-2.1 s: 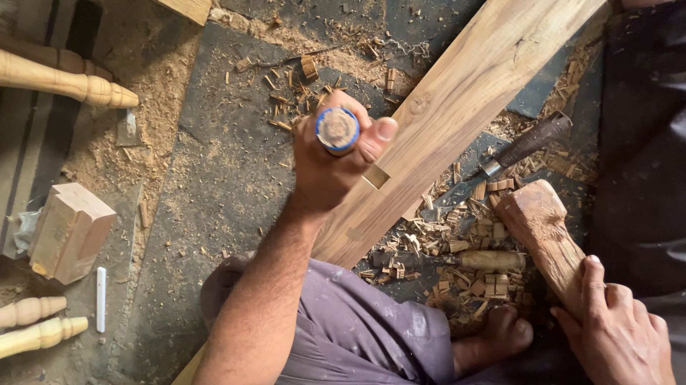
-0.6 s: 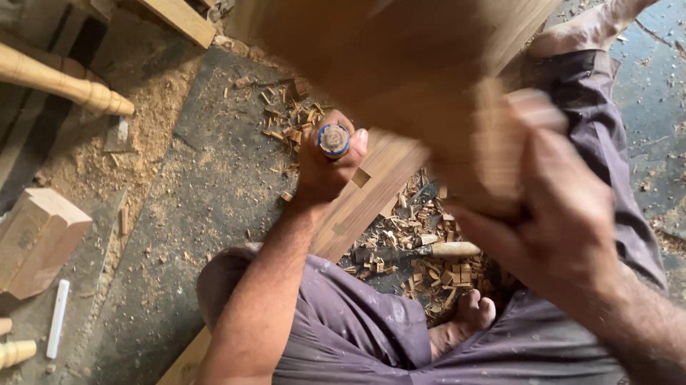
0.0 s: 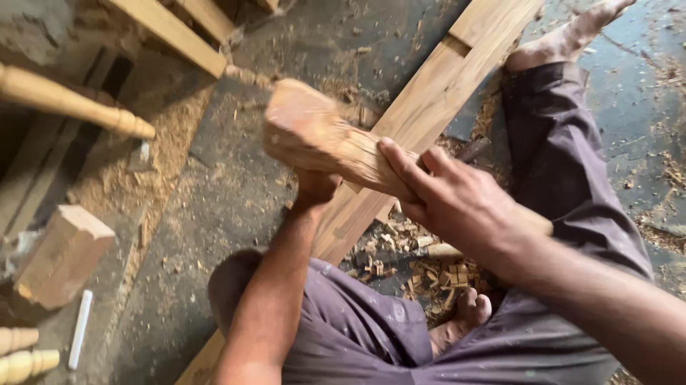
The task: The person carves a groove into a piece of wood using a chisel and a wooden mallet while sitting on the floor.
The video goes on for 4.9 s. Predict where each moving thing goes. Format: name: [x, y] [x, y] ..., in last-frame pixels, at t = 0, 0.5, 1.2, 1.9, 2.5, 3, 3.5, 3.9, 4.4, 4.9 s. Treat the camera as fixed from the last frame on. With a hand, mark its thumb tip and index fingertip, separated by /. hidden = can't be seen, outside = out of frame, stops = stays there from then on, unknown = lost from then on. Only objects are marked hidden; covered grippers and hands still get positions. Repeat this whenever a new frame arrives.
chisel with blue-ringed wooden handle: [323, 154] [315, 156] [309, 145] [318, 141] [331, 144] [329, 151] [327, 158] [318, 156] [307, 154] [294, 151]
wooden mallet: [359, 155] [348, 95] [413, 234] [415, 236] [446, 178] [383, 155] [378, 127] [365, 124] [326, 148] [418, 217]
left hand: [339, 152]/[337, 148] [337, 154]/[332, 153] [330, 132]/[324, 139] [344, 128]/[335, 140] [357, 135]/[347, 146] [355, 149]/[356, 137] [346, 157]/[348, 155] [348, 167]/[344, 157] [339, 166]/[331, 161] [310, 134]/[306, 141]
right hand: [395, 193]/[391, 128] [397, 194]/[408, 122] [419, 281]/[424, 229] [419, 279]/[424, 228] [470, 261]/[474, 211] [453, 263]/[454, 186] [446, 237]/[458, 163] [436, 238]/[440, 169] [430, 252]/[433, 186] [432, 268]/[433, 233]

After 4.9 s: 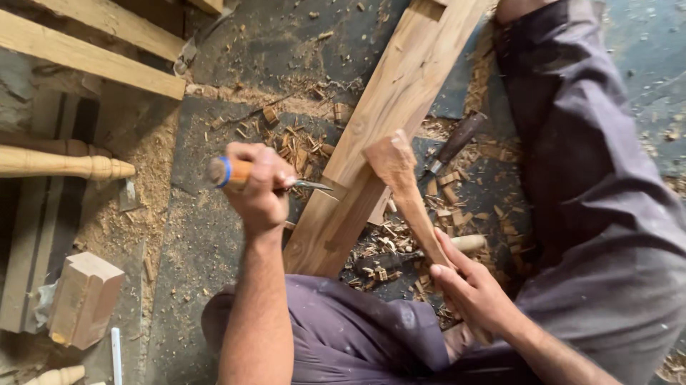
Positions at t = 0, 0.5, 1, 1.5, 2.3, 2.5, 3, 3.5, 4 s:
chisel with blue-ringed wooden handle: [253, 178] [282, 170] [294, 173] [295, 183] [297, 196] [286, 182] [299, 182] [315, 183] [334, 176]
wooden mallet: [415, 214] [413, 209] [413, 202] [332, 184] [353, 182] [414, 208] [423, 210] [426, 192] [548, 155]
left hand: [267, 155]/[265, 162] [307, 151]/[298, 161] [320, 152]/[312, 167] [334, 163]/[321, 159] [333, 177]/[323, 161] [323, 165]/[310, 170] [333, 167]/[318, 175] [348, 167]/[334, 180] [355, 165]/[342, 177]
right hand: [434, 272]/[435, 229] [436, 267]/[437, 227] [436, 264]/[439, 217] [432, 276]/[410, 204] [425, 273]/[423, 209] [442, 278]/[443, 230] [446, 271]/[450, 229] [452, 264]/[455, 214] [535, 315]/[534, 229]

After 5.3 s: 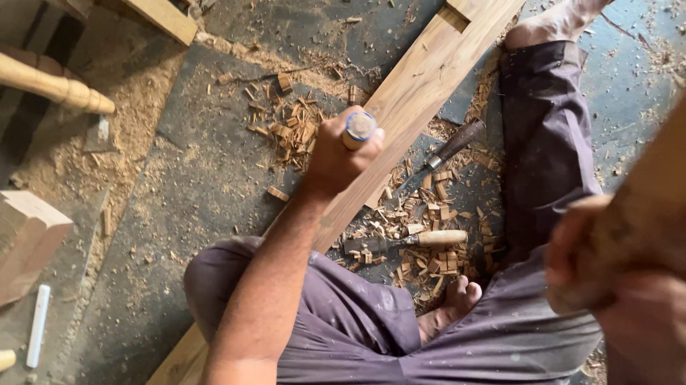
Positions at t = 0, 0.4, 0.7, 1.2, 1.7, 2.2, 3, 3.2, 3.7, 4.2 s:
chisel with blue-ringed wooden handle: [357, 133] [352, 141] [343, 134] [346, 125] [369, 123] [345, 143] [319, 131] [325, 134] [342, 157] [284, 136]
wooden mallet: [638, 214] [466, 102] [424, 148] [502, 127] [456, 121] [607, 183] [418, 191] [418, 188] [401, 164] [413, 193]
left hand: [371, 128]/[366, 137] [369, 140]/[364, 149] [367, 135]/[360, 147] [369, 126]/[358, 144] [382, 126]/[378, 130] [359, 139]/[356, 149] [347, 121]/[334, 122] [355, 128]/[342, 130] [380, 137]/[363, 124] [304, 112]/[298, 120]
right hand: [580, 270]/[541, 238] [497, 245]/[512, 185] [466, 252]/[479, 192] [518, 261]/[538, 199] [460, 238]/[468, 186] [530, 265]/[539, 258] [432, 253]/[436, 220] [441, 250]/[438, 219] [462, 260]/[465, 204] [422, 241]/[421, 210]

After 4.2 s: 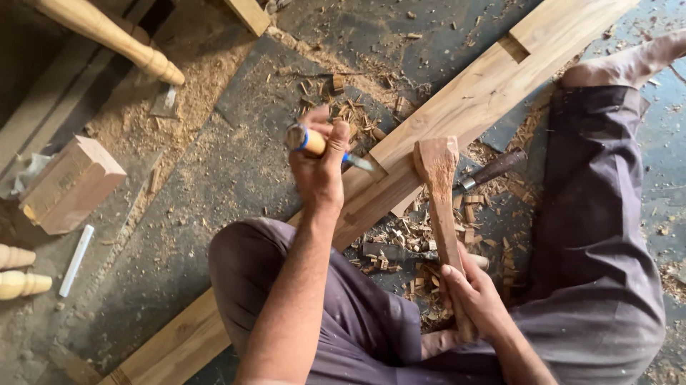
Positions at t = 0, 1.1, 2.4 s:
chisel with blue-ringed wooden handle: [322, 147] [337, 162] hidden
wooden mallet: [444, 219] [438, 222] [297, 190]
left hand: [344, 128]/[338, 134] [366, 146]/[353, 153] [331, 183]/[331, 161]
right hand: [445, 270]/[450, 238] [443, 266]/[453, 229] [476, 266]/[492, 205]

